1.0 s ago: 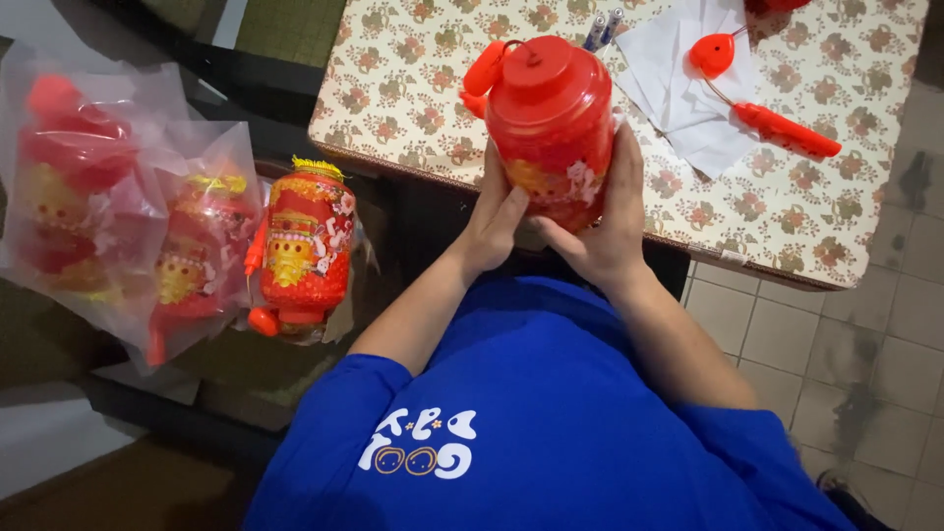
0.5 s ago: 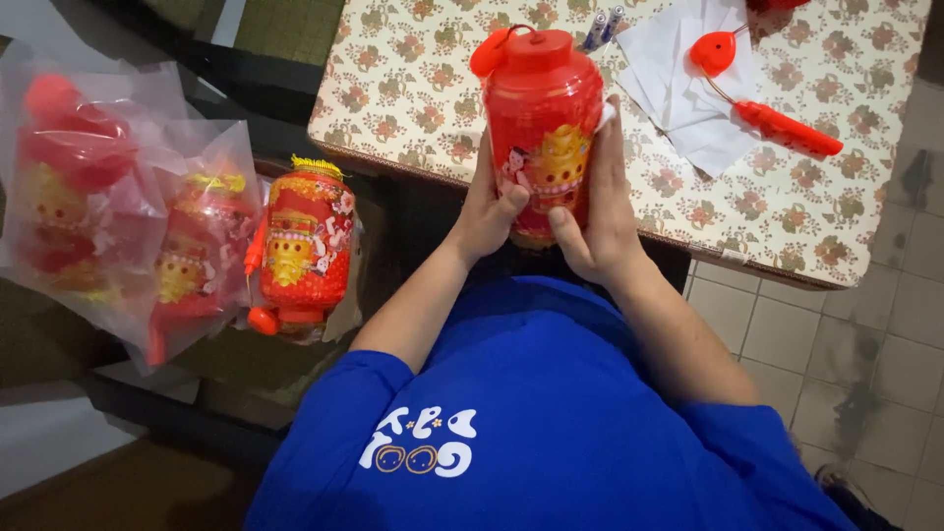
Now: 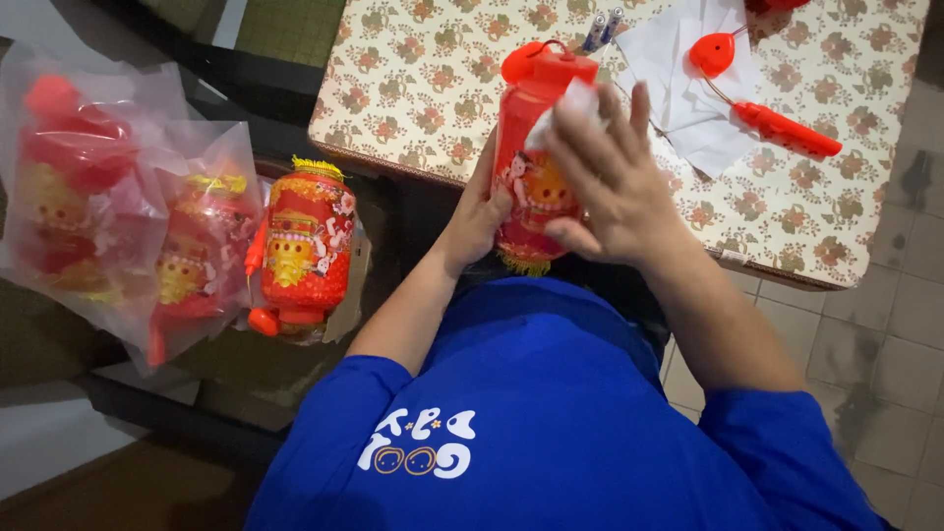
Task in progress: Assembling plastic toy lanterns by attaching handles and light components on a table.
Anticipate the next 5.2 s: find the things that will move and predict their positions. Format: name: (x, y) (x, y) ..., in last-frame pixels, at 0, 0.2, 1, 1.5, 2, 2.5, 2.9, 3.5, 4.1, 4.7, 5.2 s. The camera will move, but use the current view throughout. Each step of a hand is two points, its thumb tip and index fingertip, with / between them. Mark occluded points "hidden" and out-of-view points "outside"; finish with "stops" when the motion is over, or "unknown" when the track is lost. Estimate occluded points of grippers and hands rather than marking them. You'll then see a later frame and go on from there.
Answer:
red plastic toy lantern with gold cartoon print: (540, 159) (548, 153) (540, 169) (556, 166) (562, 139) (557, 131) (548, 111) (534, 127) (516, 106) (536, 111) (517, 101)
small crumpled white tissue: (562, 114) (539, 156) (588, 108) (613, 95) (636, 84) (545, 126) (556, 142) (587, 99) (553, 156) (583, 71) (567, 109)
left hand: (510, 191)/(512, 118) (507, 190)/(505, 116) (501, 215)/(513, 136) (532, 224)/(511, 125) (561, 207)/(514, 123) (551, 194)/(507, 112) (525, 184)/(473, 99) (531, 165)/(504, 90) (477, 140)/(519, 103) (508, 155)/(524, 103) (536, 147)/(491, 74)
right hand: (542, 238)/(540, 140) (516, 257)/(508, 176) (585, 196)/(579, 127) (629, 147)/(607, 89) (608, 121)/(618, 66) (552, 165)/(544, 119) (509, 230)/(521, 155) (552, 184)/(579, 102) (516, 198)/(526, 179) (512, 181)/(570, 76) (530, 172)/(553, 105)

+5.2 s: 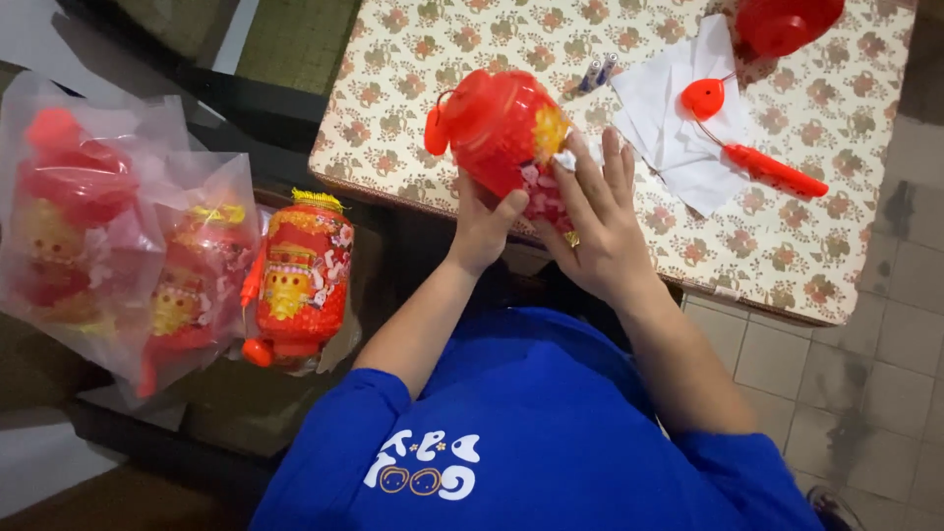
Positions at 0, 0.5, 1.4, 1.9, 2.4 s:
red plastic toy lantern with gold cartoon print: (516, 148) (519, 159) (505, 70) (507, 69) (509, 82)
small crumpled white tissue: (565, 159) (607, 144) (584, 80) (596, 116) hidden
left hand: (534, 191)/(491, 121) (501, 175)/(495, 127) (509, 80)/(461, 52) (535, 86)/(465, 56) (485, 110)/(468, 63)
right hand: (528, 216)/(552, 156) (590, 223)/(604, 152) (571, 155)/(602, 89) (592, 128)/(603, 103) (595, 141)/(579, 147)

